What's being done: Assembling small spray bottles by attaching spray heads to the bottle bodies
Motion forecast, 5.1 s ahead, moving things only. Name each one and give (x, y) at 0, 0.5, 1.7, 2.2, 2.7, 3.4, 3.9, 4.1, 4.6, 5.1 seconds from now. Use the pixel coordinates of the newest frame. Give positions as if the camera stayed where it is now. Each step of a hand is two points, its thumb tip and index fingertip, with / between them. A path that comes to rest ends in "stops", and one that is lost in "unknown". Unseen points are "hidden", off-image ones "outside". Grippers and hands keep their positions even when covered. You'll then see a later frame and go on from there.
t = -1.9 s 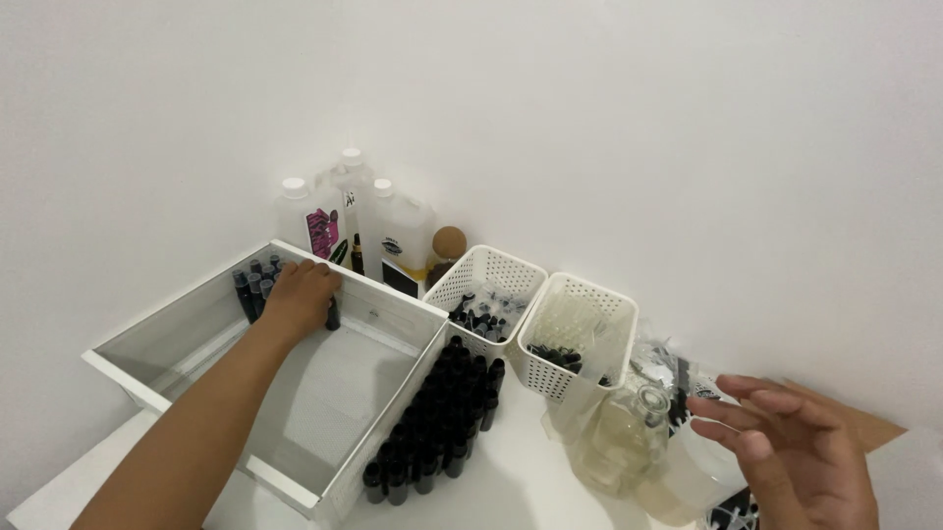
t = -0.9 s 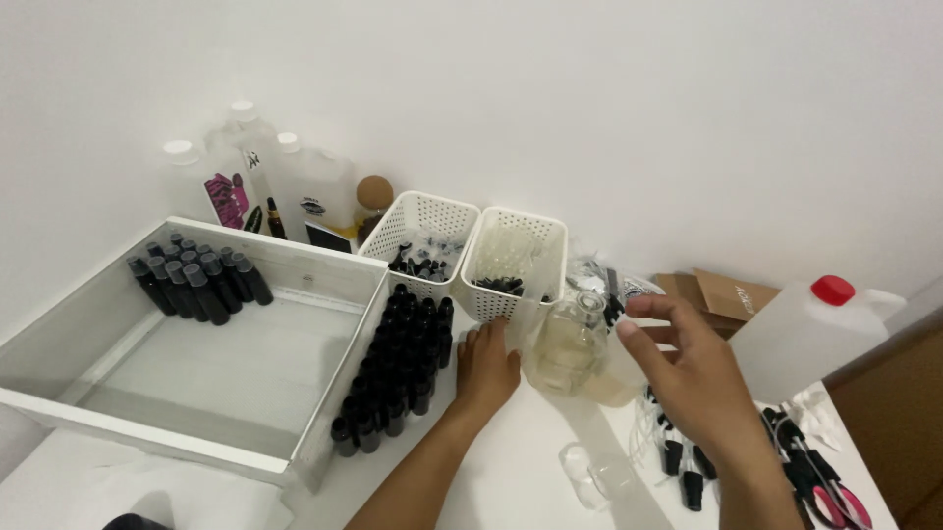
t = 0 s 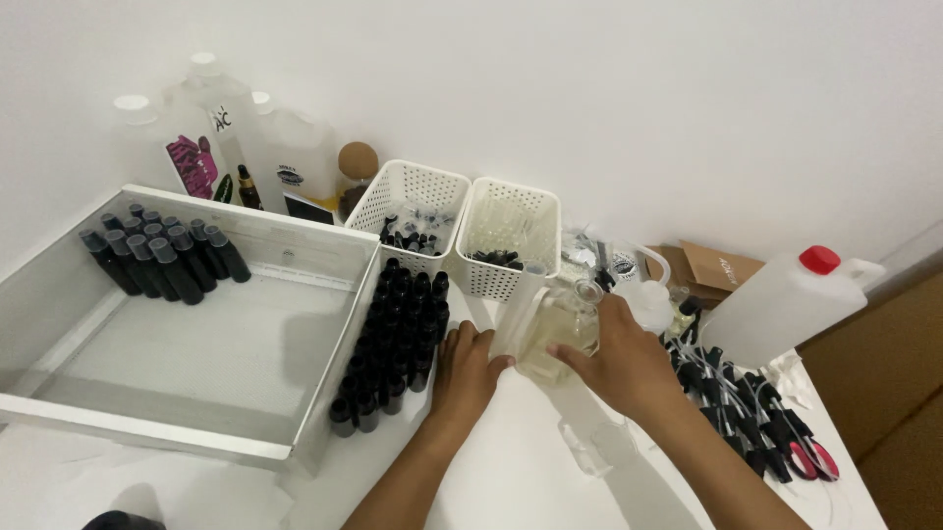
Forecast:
glass bottle of yellowish liquid: (563, 333) (559, 349) (615, 331) (624, 327) (626, 328) stops
right hand: (556, 351)/(598, 310) (535, 368)/(582, 319) (578, 337)/(568, 264) (581, 333)/(563, 261) stops

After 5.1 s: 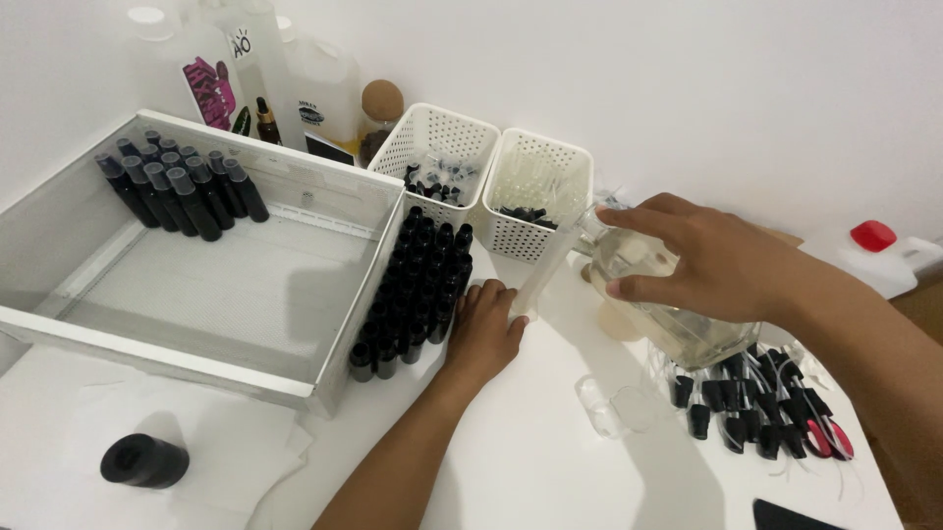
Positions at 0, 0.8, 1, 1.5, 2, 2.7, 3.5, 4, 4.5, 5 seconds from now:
glass bottle of yellowish liquid: (666, 293) (666, 292) (667, 291) (666, 292) (658, 292) (587, 287) (594, 279) stops
plastic squeeze wash bottle: (625, 318) (625, 318) (625, 318) (625, 318) (625, 318) (625, 318) (625, 318) (666, 288) (684, 315) (666, 323)
right hand: (621, 289)/(603, 211) (620, 290)/(602, 209) (620, 289)/(602, 211) (618, 290)/(600, 210) (613, 290)/(603, 213) (576, 309)/(613, 251) (723, 263)/(728, 262) (626, 309)/(672, 287) (658, 344)/(705, 299) (649, 356)/(695, 306)

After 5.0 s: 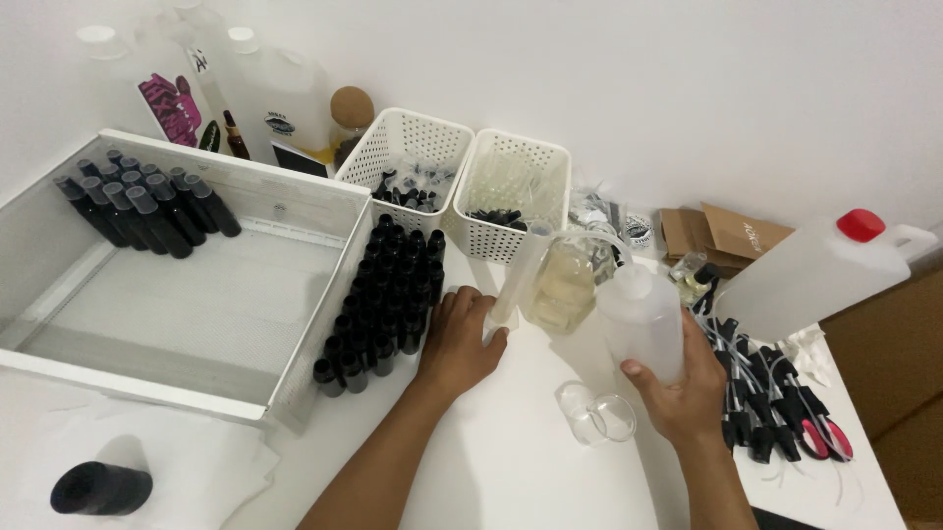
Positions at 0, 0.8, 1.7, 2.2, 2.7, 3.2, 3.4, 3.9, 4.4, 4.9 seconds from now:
plastic squeeze wash bottle: (642, 327) (651, 328) (650, 328) (648, 328) (644, 328) (642, 330) (641, 329) (639, 330) (647, 325) (649, 306)
right hand: (629, 360)/(676, 307) (636, 358)/(685, 311) (636, 357)/(683, 311) (636, 356)/(679, 312) (635, 356)/(677, 312) (632, 357)/(674, 313) (630, 359)/(675, 313) (629, 358)/(671, 313) (630, 356)/(687, 314) (635, 327)/(673, 297)

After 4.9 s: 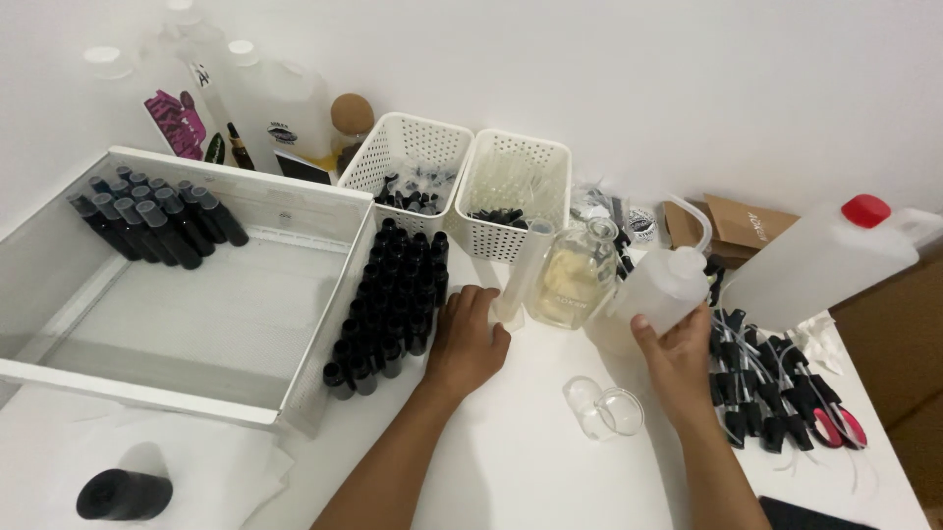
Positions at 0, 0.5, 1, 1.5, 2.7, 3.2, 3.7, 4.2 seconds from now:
clear plastic graduated cylinder: (522, 272) (522, 270) (522, 270) (525, 271) (581, 268) (571, 267) stops
small clear glass beaker: (603, 408) (603, 408) (553, 322) (475, 279) (501, 290) stops
left hand: (494, 324)/(497, 297) (475, 296)/(488, 278) (550, 356)/(535, 303) (488, 301)/(454, 256) (510, 309)/(485, 267) stops
right hand: (640, 320)/(677, 290) (652, 376)/(686, 314) (537, 361)/(563, 283) (519, 265)/(540, 243) (579, 264)/(570, 255) (563, 264)/(559, 258) stops

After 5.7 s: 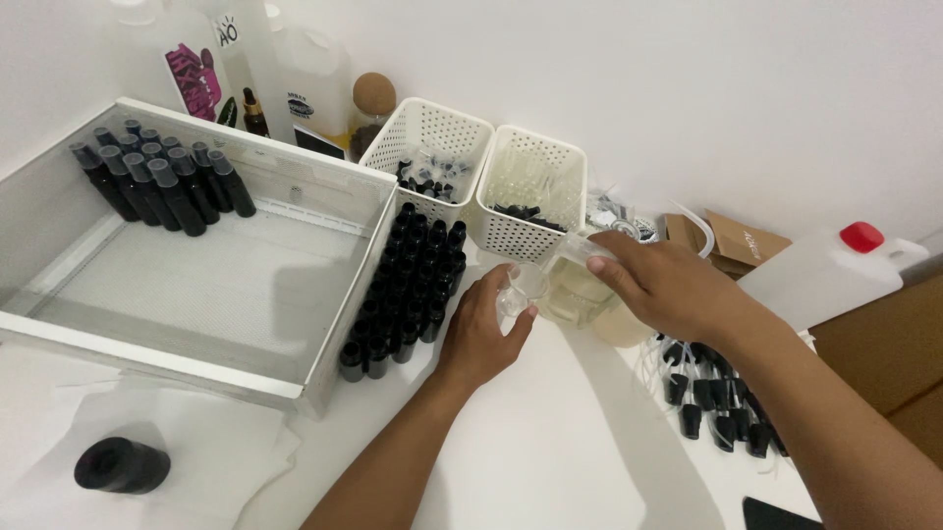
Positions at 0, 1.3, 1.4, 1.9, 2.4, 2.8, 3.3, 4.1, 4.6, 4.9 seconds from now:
clear plastic graduated cylinder: (601, 261) (599, 259) (599, 259) (597, 259) (587, 268) (567, 290) (567, 291) (562, 270) (553, 252) (546, 250)
right hand: (598, 256)/(591, 248) (594, 257)/(592, 250) (593, 258)/(591, 251) (591, 256)/(589, 250) (584, 268)/(581, 260) (572, 290)/(573, 279) (571, 292)/(573, 281) (563, 251)/(580, 235) (555, 238)/(573, 204) (569, 233)/(601, 178)

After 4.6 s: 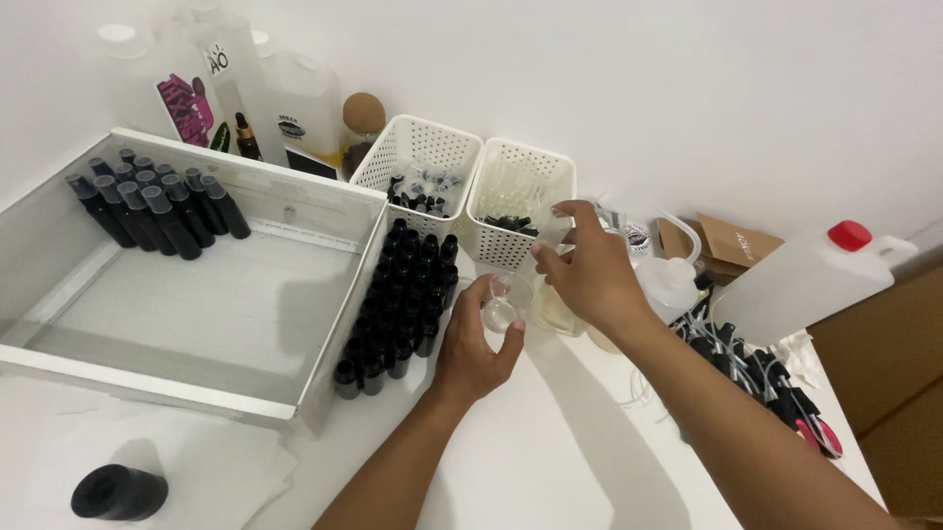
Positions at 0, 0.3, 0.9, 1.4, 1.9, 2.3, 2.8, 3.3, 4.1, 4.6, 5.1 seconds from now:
small clear glass beaker: (505, 302) (507, 302) (515, 311) (568, 322) (609, 315) (602, 323) (599, 327) (633, 312) (641, 178) (583, 157) (564, 164)
black bottle body without spray head: hidden hidden hidden hidden hidden hidden (450, 372) (526, 249) (501, 210) (514, 205) (522, 208)
left hand: (518, 322)/(495, 277) (520, 323)/(496, 277) (533, 332)/(506, 284) (572, 361)/(548, 294) (415, 318)/(418, 304) (394, 352)/(392, 344) (438, 367)/(438, 357) (525, 238)/(512, 217) (509, 195)/(506, 176) (517, 207)/(513, 169) (523, 212)/(525, 176)
right hand: (542, 249)/(559, 214) (554, 244)/(584, 189) (631, 289)/(600, 357) (553, 347)/(577, 299) (596, 344)/(620, 295) (588, 352)/(610, 302) (585, 350)/(599, 306) (618, 342)/(629, 280) (633, 205)/(656, 148) (586, 184)/(589, 122) (568, 184)/(567, 125)

